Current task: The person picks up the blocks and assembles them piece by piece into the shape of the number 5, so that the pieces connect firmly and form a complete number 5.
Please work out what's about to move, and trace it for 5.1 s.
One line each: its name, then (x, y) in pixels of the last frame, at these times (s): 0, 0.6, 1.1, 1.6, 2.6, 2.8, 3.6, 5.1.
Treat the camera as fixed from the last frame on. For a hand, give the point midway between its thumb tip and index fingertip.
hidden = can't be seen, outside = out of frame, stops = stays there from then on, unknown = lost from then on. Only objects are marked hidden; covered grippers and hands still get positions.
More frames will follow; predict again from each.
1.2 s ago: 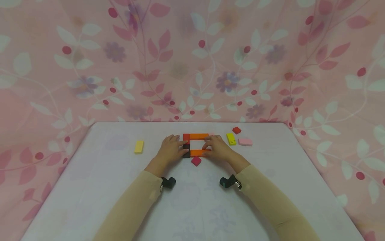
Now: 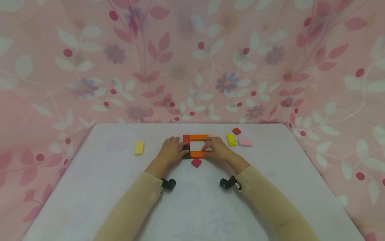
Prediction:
magenta square block: (197, 163) (197, 163) (197, 163) (196, 163) (204, 165) (207, 166) (218, 157) (214, 154)
right hand: (200, 155) (200, 154) (198, 157) (194, 163) (201, 167) (205, 167) (216, 159) (213, 155)

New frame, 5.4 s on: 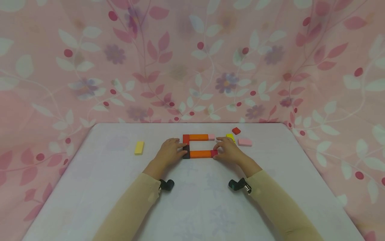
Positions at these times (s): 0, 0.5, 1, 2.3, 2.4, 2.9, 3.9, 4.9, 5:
light pink rectangular block: (245, 142) (245, 142) (242, 141) (237, 153) (234, 155) (226, 162) (222, 166) (219, 164) (219, 165)
right hand: (212, 155) (217, 149) (235, 140) (236, 154) (234, 157) (226, 164) (220, 165) (217, 166) (217, 166)

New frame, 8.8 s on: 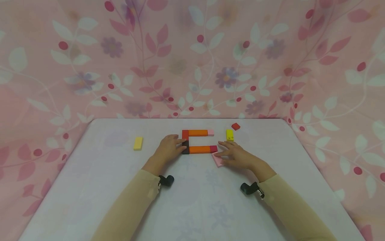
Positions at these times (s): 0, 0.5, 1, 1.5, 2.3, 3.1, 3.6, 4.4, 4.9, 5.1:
bright yellow printed block: (230, 135) (230, 135) (230, 135) (230, 135) (230, 135) (230, 136) (230, 143) (228, 157) (228, 166) (226, 170)
right hand: (216, 160) (216, 159) (224, 145) (230, 136) (227, 135) (228, 137) (228, 144) (227, 158) (226, 168) (224, 172)

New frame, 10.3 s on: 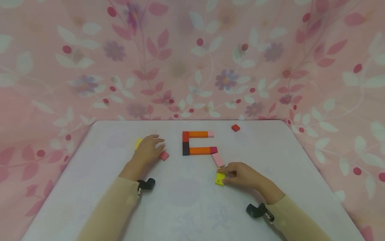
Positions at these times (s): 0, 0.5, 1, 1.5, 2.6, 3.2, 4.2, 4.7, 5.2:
pale yellow rectangular block: (138, 143) (141, 144) (140, 143) (139, 143) (138, 146) (138, 148) (143, 155) (162, 162) (180, 176)
left hand: (162, 143) (143, 142) (137, 142) (136, 144) (133, 148) (133, 149) (141, 156) (160, 164) (179, 177)

